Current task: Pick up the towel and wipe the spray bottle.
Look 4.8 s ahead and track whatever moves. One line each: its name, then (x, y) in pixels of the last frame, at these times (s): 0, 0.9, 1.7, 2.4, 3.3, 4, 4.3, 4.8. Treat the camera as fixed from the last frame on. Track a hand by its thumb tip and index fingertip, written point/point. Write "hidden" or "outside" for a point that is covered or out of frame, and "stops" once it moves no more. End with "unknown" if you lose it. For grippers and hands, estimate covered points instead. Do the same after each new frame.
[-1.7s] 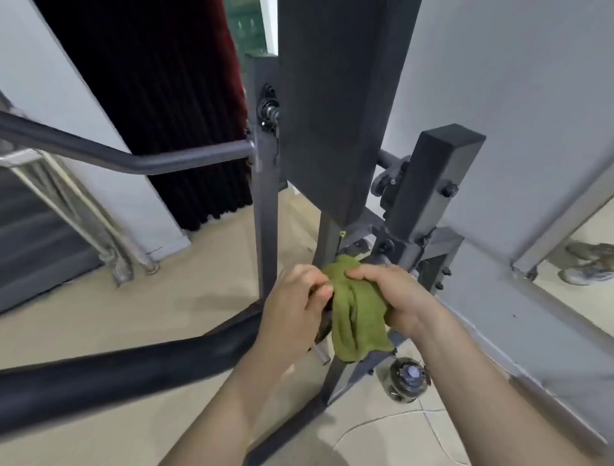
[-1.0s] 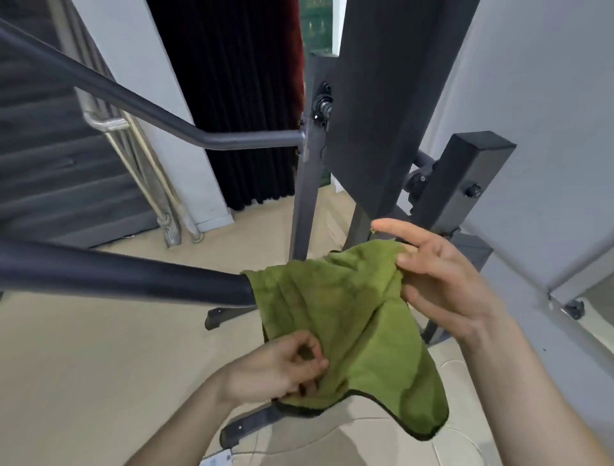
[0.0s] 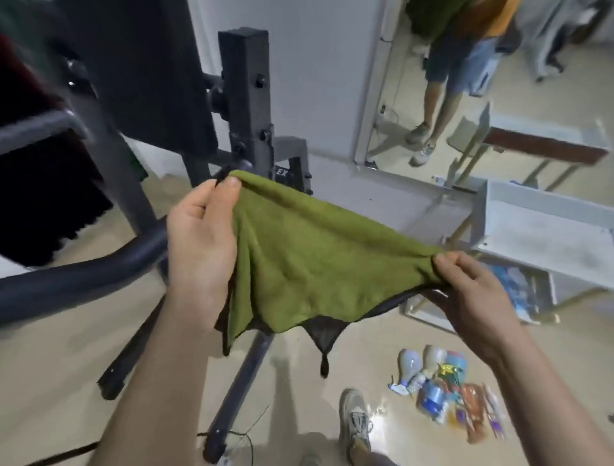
green and gray towel: (312, 264) outside (554, 393) (505, 417) outside (460, 450) (455, 442) (479, 420)
clear spray bottle with blue label and yellow-green trigger: (435, 394) (435, 394) (435, 394) (435, 394) (435, 394) (435, 394) (442, 395) (472, 402)
left hand: (232, 177)/(248, 209) outside (507, 359)/(483, 357) (494, 404)/(517, 406) outside/(489, 465) (435, 407)/(429, 402) (445, 412)/(429, 396) (470, 425)/(466, 412)
right hand: (430, 254)/(433, 273) outside (586, 367)/(582, 353) (543, 413)/(540, 408) outside (479, 448)/(479, 444) (468, 428)/(469, 424) (473, 417)/(475, 401)

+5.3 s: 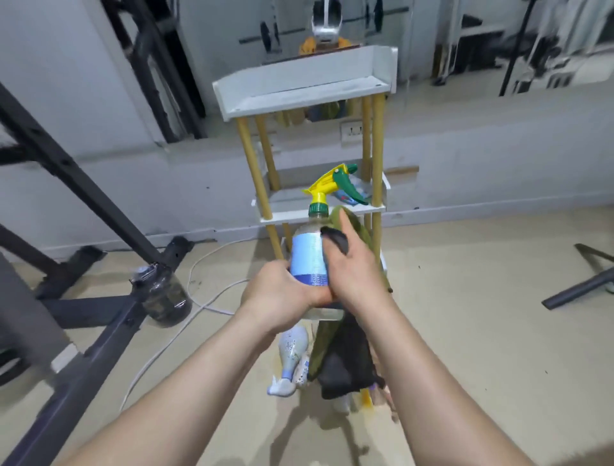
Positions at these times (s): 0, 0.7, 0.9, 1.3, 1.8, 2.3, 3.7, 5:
green and gray towel: (343, 341) (362, 308) (361, 346) (394, 286) (325, 310) (322, 296) (311, 290) (305, 256)
clear spray bottle with blue label and yellow-green trigger: (315, 252) (322, 275) (339, 272) (354, 274) (325, 264) (307, 240) (295, 233) (265, 249)
left hand: (340, 299)/(321, 285) (365, 309)/(330, 298) (372, 316)/(339, 296) (347, 287)/(349, 302) (325, 269)/(319, 243) (302, 242)/(299, 219) (321, 270)/(314, 242) (293, 254)/(296, 252)
right hand: (317, 234)/(338, 200) (329, 252)/(333, 248) (326, 264)/(336, 266) (369, 268)/(347, 262) (326, 251)/(324, 252) (332, 224)/(312, 239) (304, 230)/(328, 218) (283, 273)/(298, 239)

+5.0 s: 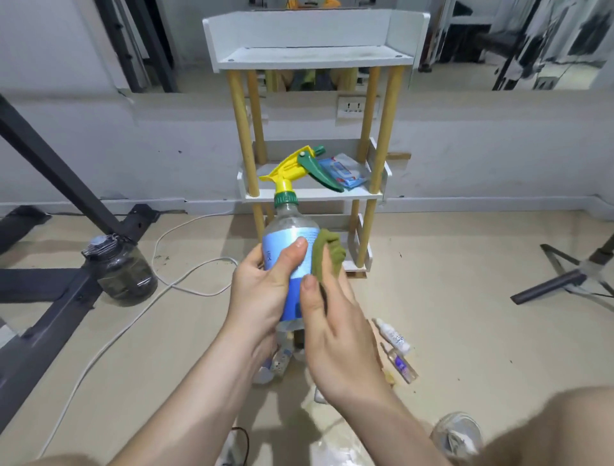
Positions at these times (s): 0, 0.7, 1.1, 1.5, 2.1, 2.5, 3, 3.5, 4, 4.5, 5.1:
green and gray towel: (328, 255) (334, 244) (368, 255) (347, 247) (333, 358) (369, 248) (311, 355) (320, 353) (350, 320) (323, 254) (302, 338)
clear spray bottle with blue label and yellow-green trigger: (291, 248) (299, 228) (323, 244) (303, 241) (321, 258) (319, 271) (326, 251) (312, 243) (311, 272) (273, 232) (287, 249)
left hand: (308, 249)/(308, 245) (322, 220)/(308, 222) (348, 240)/(323, 229) (309, 225)/(317, 235) (332, 245)/(315, 238) (316, 234)/(336, 259) (326, 234)/(325, 237) (304, 229)/(326, 241) (326, 242)/(315, 246) (270, 215)/(293, 233) (292, 225)/(284, 224)
right hand: (306, 276)/(316, 232) (314, 238)/(321, 213) (345, 253)/(356, 219) (324, 251)/(331, 221) (353, 224)/(340, 216) (344, 234)/(344, 215) (338, 270)/(359, 240) (342, 226)/(313, 231) (334, 193)/(308, 214) (280, 268)/(297, 229) (363, 238)/(331, 241)

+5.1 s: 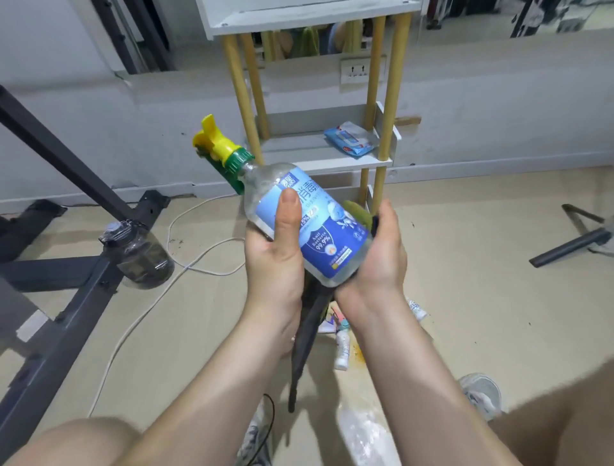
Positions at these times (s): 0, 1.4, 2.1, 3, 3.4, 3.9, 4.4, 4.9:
green and gray towel: (317, 303) (351, 283) (369, 248) (366, 279) (344, 270) (403, 283) (440, 319) (376, 313)
clear spray bottle with blue label and yellow-green trigger: (296, 213) (327, 215) (328, 227) (328, 232) (314, 229) (362, 226) (379, 227) (296, 192)
left hand: (299, 186)/(291, 190) (347, 238)/(304, 173) (347, 256)/(302, 193) (353, 247)/(307, 189) (347, 250)/(321, 203) (386, 239)/(359, 201) (413, 174)/(409, 233) (339, 189)/(337, 195)
right hand: (374, 199)/(340, 205) (368, 164)/(342, 176) (360, 148)/(367, 151) (390, 153)/(367, 175) (356, 181)/(331, 199) (379, 148)/(372, 153) (405, 135)/(375, 138) (346, 207)/(351, 154)

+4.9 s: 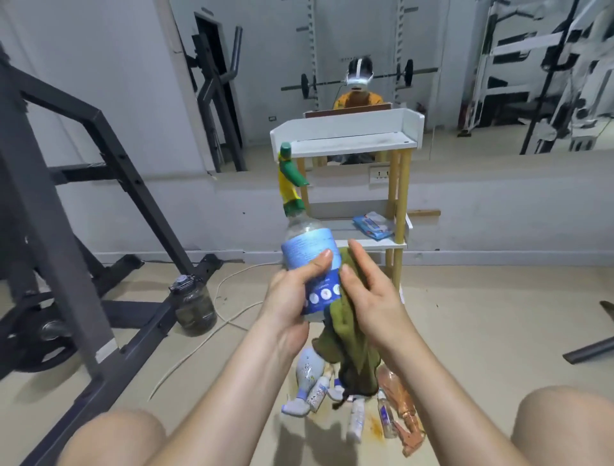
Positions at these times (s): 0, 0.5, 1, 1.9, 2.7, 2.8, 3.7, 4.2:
green and gray towel: (351, 331) (271, 316) (273, 331) (252, 357) (339, 329) (318, 351) (298, 328) (271, 294)
clear spray bottle with blue label and yellow-green trigger: (310, 255) (242, 263) (237, 314) (241, 303) (310, 289) (305, 279) (294, 251) (255, 262)
left hand: (331, 254)/(335, 259) (245, 253)/(263, 253) (230, 303)/(239, 296) (242, 280)/(259, 284) (311, 275)/(298, 268) (306, 269)/(293, 267) (308, 257)/(300, 258) (251, 262)/(259, 263)
right hand: (335, 264)/(343, 237) (256, 248)/(243, 219) (248, 277)/(244, 268) (236, 291)/(231, 263) (323, 244)/(332, 228) (311, 260)/(317, 239) (304, 228)/(293, 240) (271, 271)/(278, 228)

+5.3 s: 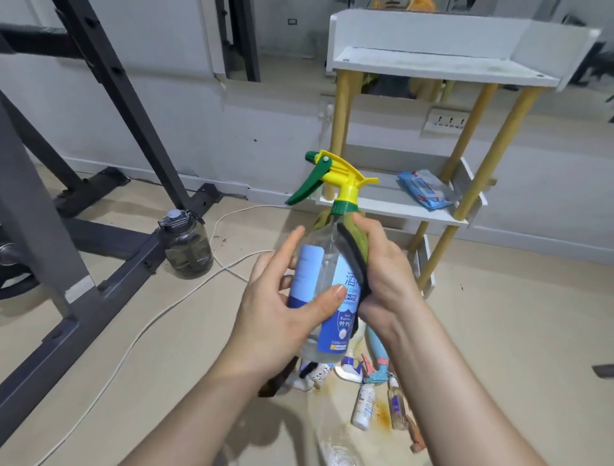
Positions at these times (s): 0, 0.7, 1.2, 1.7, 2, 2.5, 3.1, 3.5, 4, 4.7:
green and gray towel: (353, 252) (390, 240) (394, 263) (379, 204) (385, 286) (427, 228) (371, 260) (390, 233) (422, 269) (406, 328)
clear spray bottle with blue label and yellow-green trigger: (328, 279) (340, 287) (342, 289) (339, 279) (329, 304) (366, 311) (339, 296) (362, 298) (368, 284) (363, 266)
left hand: (347, 294)/(313, 225) (360, 331)/(335, 246) (362, 345)/(341, 234) (361, 331)/(327, 226) (347, 345)/(334, 245) (389, 368)/(375, 250) (367, 326)/(342, 231) (370, 340)/(345, 252) (385, 356)/(368, 272) (390, 309)/(348, 225)
right hand: (339, 217)/(327, 231) (439, 201)/(405, 211) (372, 164)/(377, 173) (405, 177)/(373, 187) (387, 184)/(385, 228) (470, 202)/(419, 220) (347, 267)/(358, 297) (388, 224)/(354, 221) (422, 213)/(410, 218) (433, 292)/(397, 317)

